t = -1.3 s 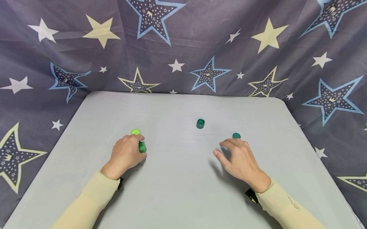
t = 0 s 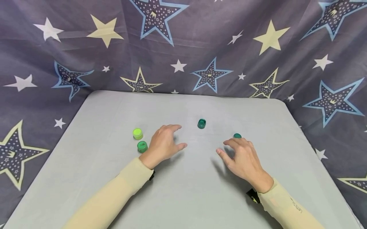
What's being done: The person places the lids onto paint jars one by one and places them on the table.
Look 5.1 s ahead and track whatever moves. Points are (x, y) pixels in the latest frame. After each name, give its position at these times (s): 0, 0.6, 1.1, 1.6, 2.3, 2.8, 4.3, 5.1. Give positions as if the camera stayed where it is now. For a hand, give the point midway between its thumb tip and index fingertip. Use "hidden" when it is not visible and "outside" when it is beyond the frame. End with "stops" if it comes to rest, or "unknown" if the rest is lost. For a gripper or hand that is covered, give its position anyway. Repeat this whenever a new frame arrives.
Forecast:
dark teal paint jar: (202, 124) (202, 124) (202, 124) (202, 124) (202, 124) (201, 124) (197, 131) (194, 139)
left hand: (180, 135) (186, 129) (191, 126) (194, 124) (196, 123) (197, 125) (194, 134) (192, 142)
right hand: (216, 147) (217, 146) (217, 145) (218, 144) (218, 144) (218, 144) (227, 134) (229, 135)

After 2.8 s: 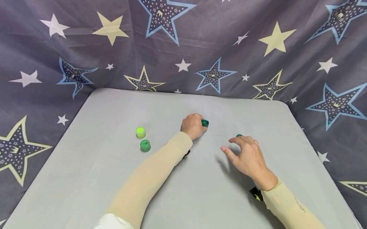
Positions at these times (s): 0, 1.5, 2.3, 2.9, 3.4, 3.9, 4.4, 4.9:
dark teal paint jar: (205, 124) (201, 131) (198, 139) (196, 145) (194, 147) (193, 149) (193, 151) (194, 153)
dark teal jar lid: (239, 135) (239, 135) (240, 137) (240, 137) (236, 138) (230, 139) (223, 142) (219, 145)
left hand: (200, 125) (197, 134) (195, 141) (193, 148) (191, 149) (190, 151) stops
right hand: (221, 145) (230, 135) (232, 135) (232, 137) (228, 136) (222, 138) (216, 141) (211, 145)

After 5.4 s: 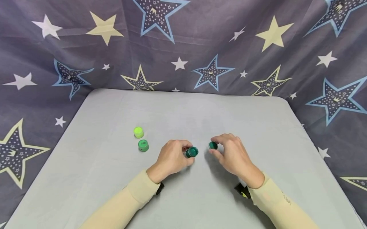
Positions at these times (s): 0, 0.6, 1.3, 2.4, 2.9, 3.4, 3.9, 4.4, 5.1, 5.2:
dark teal jar lid: (213, 146) (208, 149) (199, 154) (197, 155) stops
right hand: (205, 146) (200, 149) (194, 154) (190, 157) (191, 156) (192, 155) (191, 156) stops

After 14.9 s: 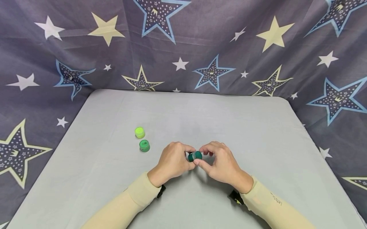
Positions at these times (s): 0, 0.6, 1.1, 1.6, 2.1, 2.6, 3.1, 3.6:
dark teal paint jar: (192, 157) (192, 157) (192, 158) (192, 157) (191, 156) (189, 152) (185, 147) (173, 145)
dark teal jar lid: (198, 155) (197, 156) (197, 156) (197, 156) (197, 155) (193, 151) (188, 146) (175, 143)
left hand: (192, 158) (193, 158) (193, 158) (193, 158) (192, 156) (187, 153) (182, 149) (171, 147)

